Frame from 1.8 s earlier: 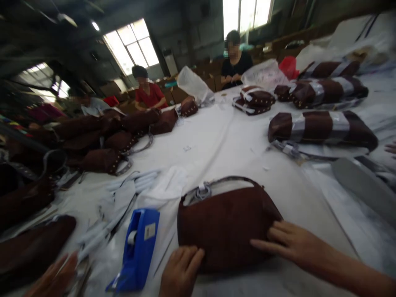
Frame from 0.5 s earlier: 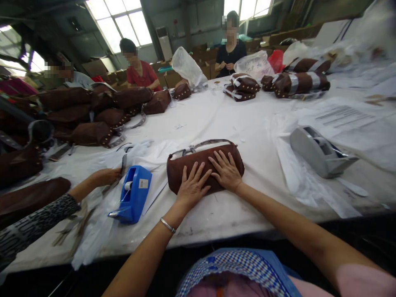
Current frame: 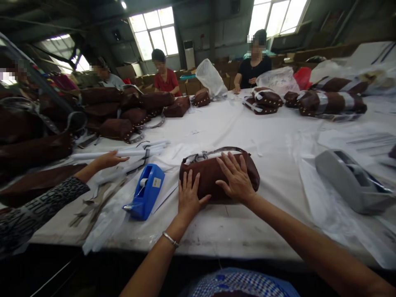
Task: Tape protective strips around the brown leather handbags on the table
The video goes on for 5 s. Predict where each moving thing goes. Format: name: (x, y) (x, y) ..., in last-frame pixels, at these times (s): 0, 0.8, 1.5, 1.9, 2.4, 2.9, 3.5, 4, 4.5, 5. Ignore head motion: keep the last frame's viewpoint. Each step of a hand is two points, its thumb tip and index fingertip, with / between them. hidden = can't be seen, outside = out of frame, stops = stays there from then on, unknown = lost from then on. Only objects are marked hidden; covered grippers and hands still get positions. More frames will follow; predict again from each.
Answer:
brown leather handbag: (218, 177) (215, 173) (215, 170) (215, 164) (207, 158) (229, 187) (226, 183) (225, 185) (230, 183) (226, 176)
left hand: (208, 194)/(198, 174) (200, 196)/(187, 176) (202, 191)/(202, 176) unknown
right hand: (214, 181)/(215, 161) (187, 185)/(182, 171) (248, 162)/(248, 154) (259, 158)/(240, 161) (221, 172)/(224, 150) (240, 201)/(234, 184) (257, 201)/(239, 194) (240, 202)/(232, 184) (229, 198)/(224, 181) (230, 193)/(223, 178)

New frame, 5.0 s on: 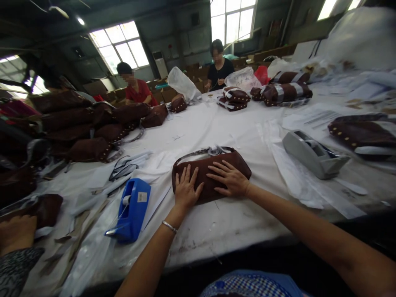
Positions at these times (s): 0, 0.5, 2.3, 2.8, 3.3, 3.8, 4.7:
white foam roll: hidden hidden (163, 149) (247, 197) (222, 191) (221, 189) (225, 189)
left hand: (202, 184)/(198, 170) (211, 187)/(209, 170) unknown
right hand: (217, 190)/(207, 177) (216, 189)/(207, 176) (173, 145)/(176, 146) (275, 184)/(268, 178) (247, 188)/(240, 184) (245, 188)/(237, 180) (242, 191)/(239, 191)

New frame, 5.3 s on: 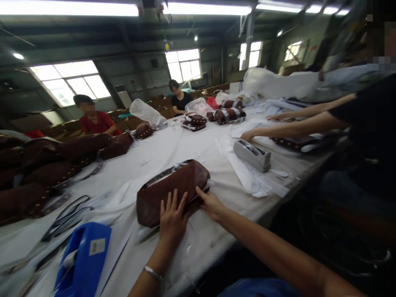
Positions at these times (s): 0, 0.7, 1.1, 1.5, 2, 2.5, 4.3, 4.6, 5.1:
brown leather handbag: (173, 192) (159, 167) (171, 196) (183, 204) (185, 207) (181, 210) (178, 209) (174, 208) (175, 205)
white foam roll: (175, 188) (147, 168) (209, 215) (212, 213) (222, 204) hidden (218, 194) (204, 197) (205, 197)
left hand: (185, 210)/(187, 193) (160, 188)/(142, 184) (164, 208)/(171, 200) (187, 217)/(188, 213) (199, 234)/(197, 207) (192, 229)/(200, 212) (185, 221)/(192, 204) (180, 218)/(186, 198) (180, 219)/(187, 199)
right hand: (196, 186)/(196, 191) (192, 200)/(186, 208) (195, 218)/(185, 223) (203, 209)/(199, 211) (206, 207)/(205, 209) (198, 197)/(193, 178) (202, 208)/(203, 210) (226, 195)/(222, 194) (246, 171)/(243, 172)

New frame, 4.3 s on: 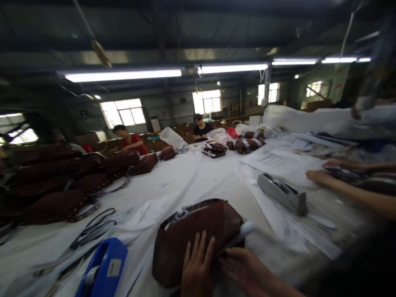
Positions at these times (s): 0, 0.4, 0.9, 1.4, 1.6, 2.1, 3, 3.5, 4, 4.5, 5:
brown leather handbag: (197, 241) (194, 238) (195, 234) (195, 235) (195, 233) (189, 227) (195, 227) (202, 235) stops
white foam roll: (243, 231) (226, 232) (227, 232) (227, 232) (224, 228) (209, 214) (224, 224) (229, 247) (231, 248) (234, 246) (243, 241)
translucent white protective strip: hidden hidden (277, 219) (277, 219) (275, 216) (256, 263) (248, 267) (245, 269) (248, 274) (240, 257) (233, 240)
left hand: (203, 258)/(212, 238) (198, 253)/(208, 229) (198, 254)/(208, 230) (199, 253)/(208, 229) (198, 250)/(205, 226) (190, 240)/(191, 215) (194, 251)/(203, 227) (209, 257)/(221, 240) (210, 257)/(220, 241) (209, 258)/(220, 241) (214, 261)/(222, 242)
right hand: (224, 245)/(226, 248) (251, 235)/(246, 233) (273, 209)/(270, 210) (273, 200)/(271, 201) (268, 208)/(263, 207) (242, 220)/(243, 206) unknown

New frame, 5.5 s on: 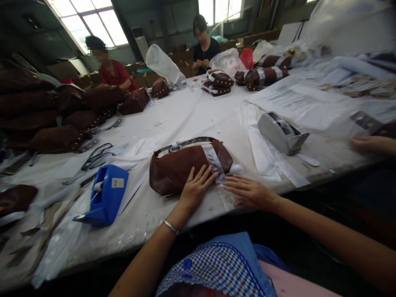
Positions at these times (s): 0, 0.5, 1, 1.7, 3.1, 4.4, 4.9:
translucent white protective strip: (214, 163) (215, 165) (217, 169) (210, 156) stops
left hand: (205, 184)/(217, 174) (204, 184)/(218, 174) (203, 184)/(217, 173) (206, 183)/(215, 171) (208, 179)/(217, 171) (201, 179)/(217, 162) (201, 179)/(217, 161)
right hand: (232, 200)/(222, 186) (234, 198)/(222, 196) (237, 215)/(227, 214) (229, 171)/(218, 169) (211, 150)/(212, 149) (305, 114)/(303, 120) (309, 142)/(306, 146)

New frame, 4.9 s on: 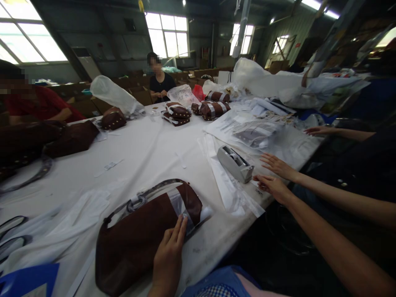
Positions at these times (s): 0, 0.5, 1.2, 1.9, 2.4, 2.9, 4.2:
brown leather handbag: (147, 237) (145, 237) (152, 232) (150, 233) (149, 237) (144, 233) (141, 218)
white foam roll: (203, 215) (203, 216) (200, 218) hidden hidden (197, 213) (178, 193)
translucent white protective strip: (180, 208) (179, 209) (181, 212) (180, 212) (176, 221) (174, 210) (162, 190)
piece of clear tape: (254, 182) (261, 165) (182, 211) (180, 211) (176, 221) (174, 210) (162, 190)
left hand: (172, 243)/(186, 217) (172, 242)/(186, 218) (179, 238)/(185, 219) (179, 237)/(185, 220) (119, 293)/(131, 262) (130, 285)/(124, 265) (122, 266)/(119, 247)
right hand: (255, 176)/(255, 177) (267, 173)/(262, 173) (177, 207)/(179, 203) (166, 203)/(161, 189) (169, 220)/(169, 211) (152, 259)/(153, 253) (222, 193)/(218, 193)

